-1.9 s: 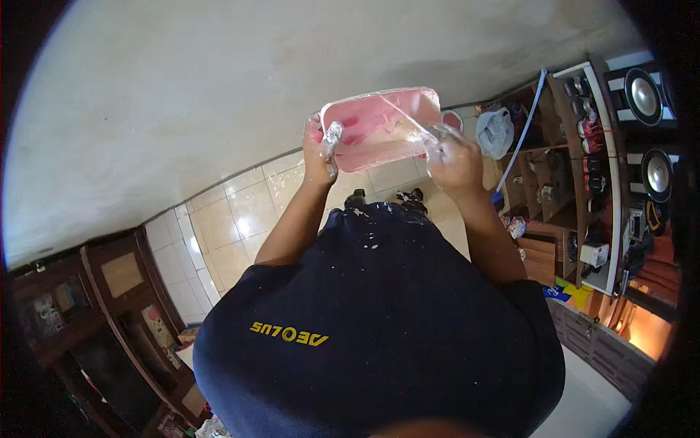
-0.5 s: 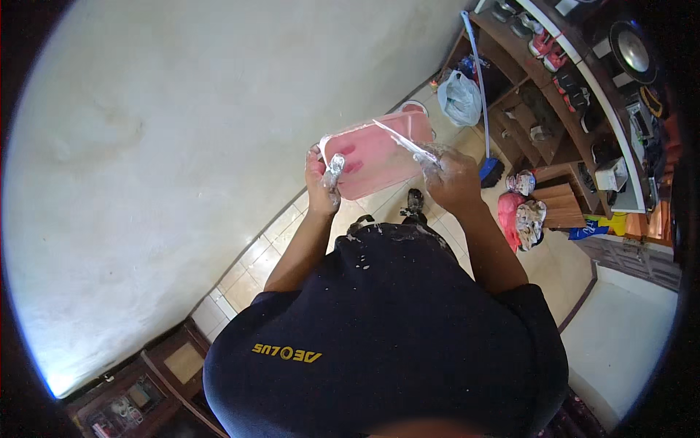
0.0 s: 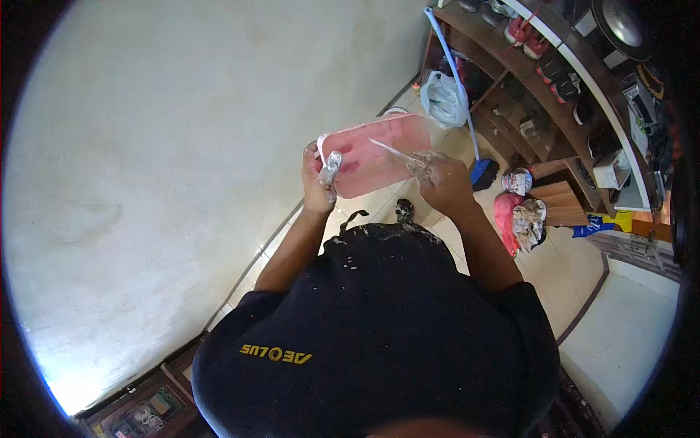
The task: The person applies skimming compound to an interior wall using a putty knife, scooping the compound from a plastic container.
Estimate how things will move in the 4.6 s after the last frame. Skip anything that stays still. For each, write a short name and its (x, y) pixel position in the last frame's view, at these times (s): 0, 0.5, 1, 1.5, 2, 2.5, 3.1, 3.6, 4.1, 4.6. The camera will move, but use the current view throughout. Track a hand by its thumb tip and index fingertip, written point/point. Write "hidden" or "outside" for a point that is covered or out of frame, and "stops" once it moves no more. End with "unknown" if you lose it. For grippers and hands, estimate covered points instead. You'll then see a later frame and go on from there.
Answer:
pink plastic container: (375, 155) (408, 132) (407, 133) (391, 144) (368, 157) (311, 189) (271, 217) (265, 221) (272, 220) (301, 184)
wide putty knife: (404, 157) (440, 125) (435, 139) (418, 151) (389, 150) (317, 178) (283, 216) (275, 219) (287, 219) (314, 203)
left hand: (334, 153)/(330, 139) (372, 125)/(361, 115) (376, 129)/(359, 120) (360, 144)/(341, 133) (340, 160)/(320, 148) (281, 195)/(268, 183) (251, 226)/(238, 216) (245, 229)/(233, 217) (249, 225)/(240, 212) (268, 180)/(264, 169)
right hand: (418, 168)/(410, 157) (451, 141)/(445, 133) (446, 143)/(435, 129) (427, 152)/(416, 144) (405, 155)/(392, 142) (330, 181)/(315, 172) (296, 218)/(285, 208) (286, 222)/(280, 211) (295, 221)/(289, 210) (324, 204)/(319, 193)

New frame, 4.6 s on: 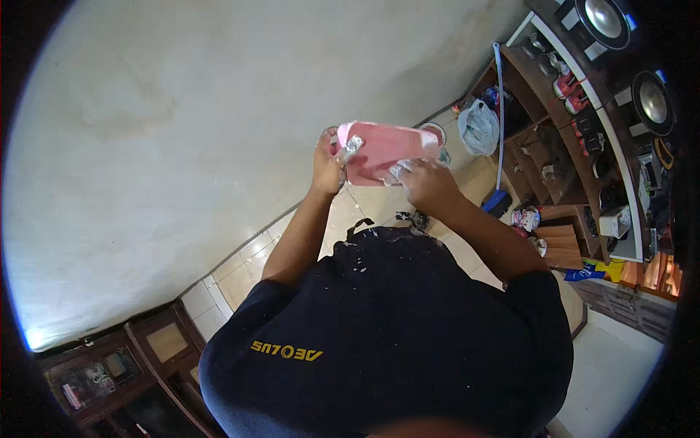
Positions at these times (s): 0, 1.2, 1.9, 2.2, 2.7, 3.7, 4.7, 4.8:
pink plastic container: (386, 154) (474, 112) (453, 108) (414, 119) (360, 161) (337, 191) (346, 190) (347, 188)
wide putty knife: (394, 176) (492, 126) (476, 113) (439, 135) (385, 158) (355, 195) (360, 202) (365, 192)
left hand: (358, 139)/(348, 129) (466, 84)/(457, 80) (436, 78)/(431, 75) (382, 94)/(380, 90) (327, 147)/(320, 138) (307, 183)/(302, 170) (311, 182)/(308, 175) (312, 183)/(310, 177)
right hand: (406, 179)/(400, 168) (504, 130)/(498, 127) (492, 119)/(483, 111) (450, 139)/(443, 130) (402, 164)/(397, 155) (364, 201)/(366, 194) (370, 204)/(368, 196) (371, 204)/(369, 196)

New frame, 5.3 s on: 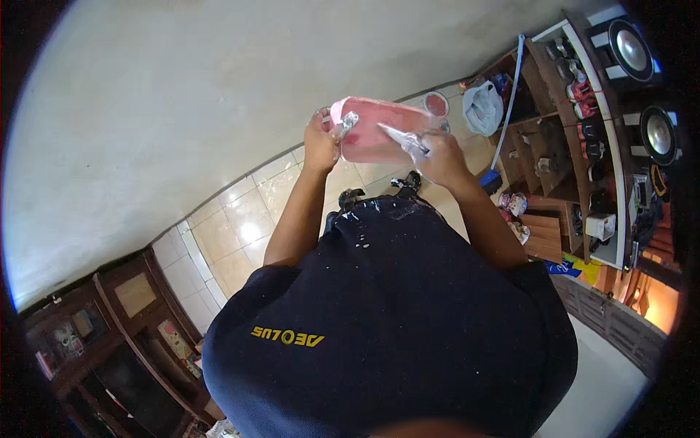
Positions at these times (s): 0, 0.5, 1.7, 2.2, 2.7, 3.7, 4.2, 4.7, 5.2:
pink plastic container: (382, 130) (380, 129) (379, 126) (407, 122) (448, 112) (489, 103) (489, 108) (483, 106) (457, 101)
wide putty knife: (407, 140) (424, 128) (410, 123) (434, 130) (469, 119) (500, 112) (495, 112) (492, 111) (463, 109)
left hand: (348, 117)/(340, 111) (348, 117)/(342, 111) (348, 113)/(339, 107) (380, 107)/(367, 99) (427, 102)/(413, 92) (475, 93)/(459, 77) (475, 92)/(459, 79) (469, 90)/(454, 80) (438, 84)/(420, 75)
right hand: (417, 143)/(420, 139) (427, 142)/(431, 142) (419, 129)/(419, 126) (440, 133)/(437, 131) (477, 127)/(471, 122) (509, 117)/(501, 109) (505, 118)/(498, 107) (503, 114)/(496, 109) (474, 115)/(467, 110)

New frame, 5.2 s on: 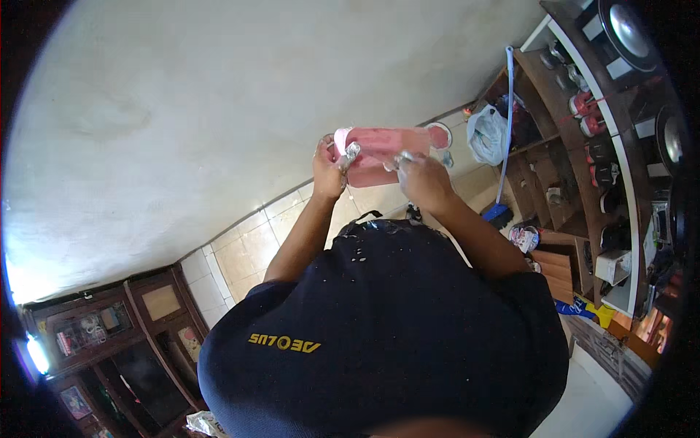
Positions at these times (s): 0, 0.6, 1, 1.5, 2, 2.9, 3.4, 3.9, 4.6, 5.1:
pink plastic container: (382, 155) (305, 174) (284, 184) (291, 190) (332, 180) (395, 156) (372, 159) (314, 168) (283, 181) (292, 185)
wide putty knife: (389, 163) (309, 167) (283, 193) (280, 208) (306, 197) (401, 168) (365, 167) (304, 182) (259, 191) (271, 196)
left hand: (352, 144)/(342, 134) (276, 169)/(274, 159) (258, 180)/(257, 170) (262, 185)/(264, 174) (299, 162)/(305, 152) (362, 137)/(358, 128) (335, 147)/(332, 137) (281, 158)/(283, 147) (251, 170)/(257, 158) (259, 170)/(266, 156)
right hand: (401, 169)/(397, 163) (317, 174)/(315, 165) (293, 194)/(289, 185) (288, 210)/(287, 202) (318, 203)/(320, 195) (411, 171)/(409, 165) (380, 174)/(378, 169) (319, 182)/(318, 178) (271, 196)/(269, 188) (282, 201)/(280, 191)

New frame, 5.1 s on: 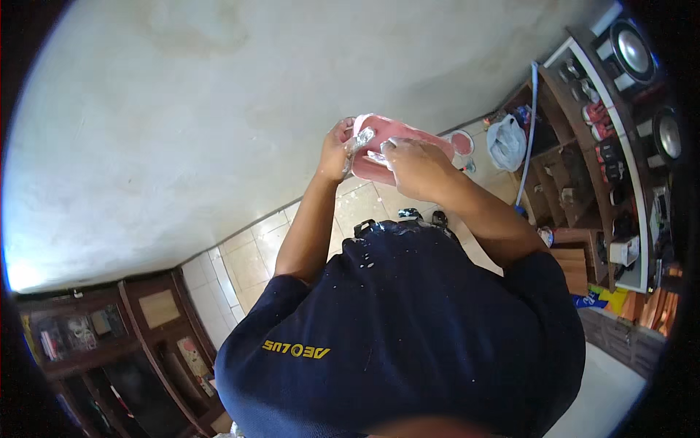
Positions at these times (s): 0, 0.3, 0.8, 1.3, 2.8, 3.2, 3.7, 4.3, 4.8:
pink plastic container: (398, 151) (426, 151) (463, 141) (463, 135) (450, 132) (459, 131) (469, 133) (471, 135) (454, 121)
wide putty knife: (381, 158) (431, 148) (489, 142) (481, 150) (463, 148) (478, 138) (471, 144) (472, 144) (495, 126)
left hand: (366, 130)/(365, 120) (397, 124)/(394, 115) (440, 113)/(432, 108) (438, 113)/(429, 107) (429, 116)/(415, 108) (437, 112)/(425, 106) (448, 114)/(433, 105) (449, 112)/(436, 103) (429, 102)/(418, 101)
right hand: (397, 163)/(392, 154) (445, 157)/(441, 147) (498, 152)/(494, 143) (490, 158)/(488, 154) (475, 159)/(471, 150) (492, 147)/(484, 139) (486, 153)/(480, 146) (491, 152)/(485, 145) (508, 140)/(506, 134)

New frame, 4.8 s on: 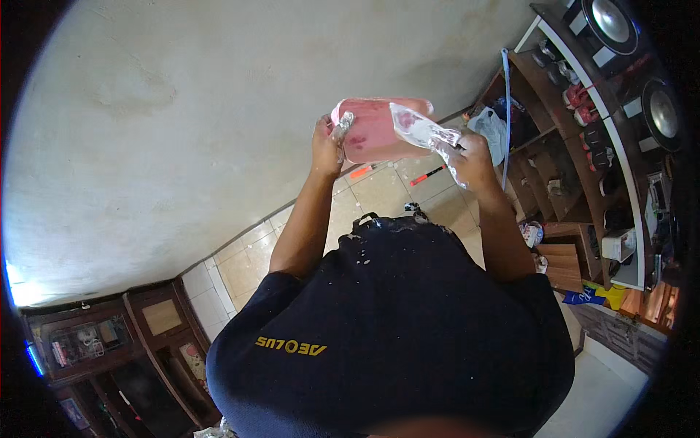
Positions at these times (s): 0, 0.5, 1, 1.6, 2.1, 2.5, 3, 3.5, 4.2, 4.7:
pink plastic container: (381, 129) (380, 125) (380, 128) (377, 127) (377, 121) (376, 129) (379, 128) (384, 136) (378, 146) (382, 140)
wide putty knife: (421, 128) (413, 164) (453, 128) (460, 131) (423, 162) (463, 129) (454, 146) (451, 133) (425, 150) (438, 168)
left hand: (347, 115)/(344, 114) (336, 115)/(348, 116) (338, 119)/(349, 118) (336, 120)/(345, 119) (330, 114)/(349, 113) (346, 123)/(338, 119) (344, 122)/(342, 121) (357, 131)/(345, 124) (360, 135)/(345, 131) (353, 130)/(345, 132)
right hand: (437, 142)/(436, 135) (437, 180)/(427, 167) (471, 141)/(463, 132) (463, 153)/(461, 143) (442, 184)/(436, 171) (479, 148)/(474, 134) (464, 159)/(461, 150) (462, 152)/(465, 142) (432, 158)/(431, 153) (438, 170)/(437, 157)

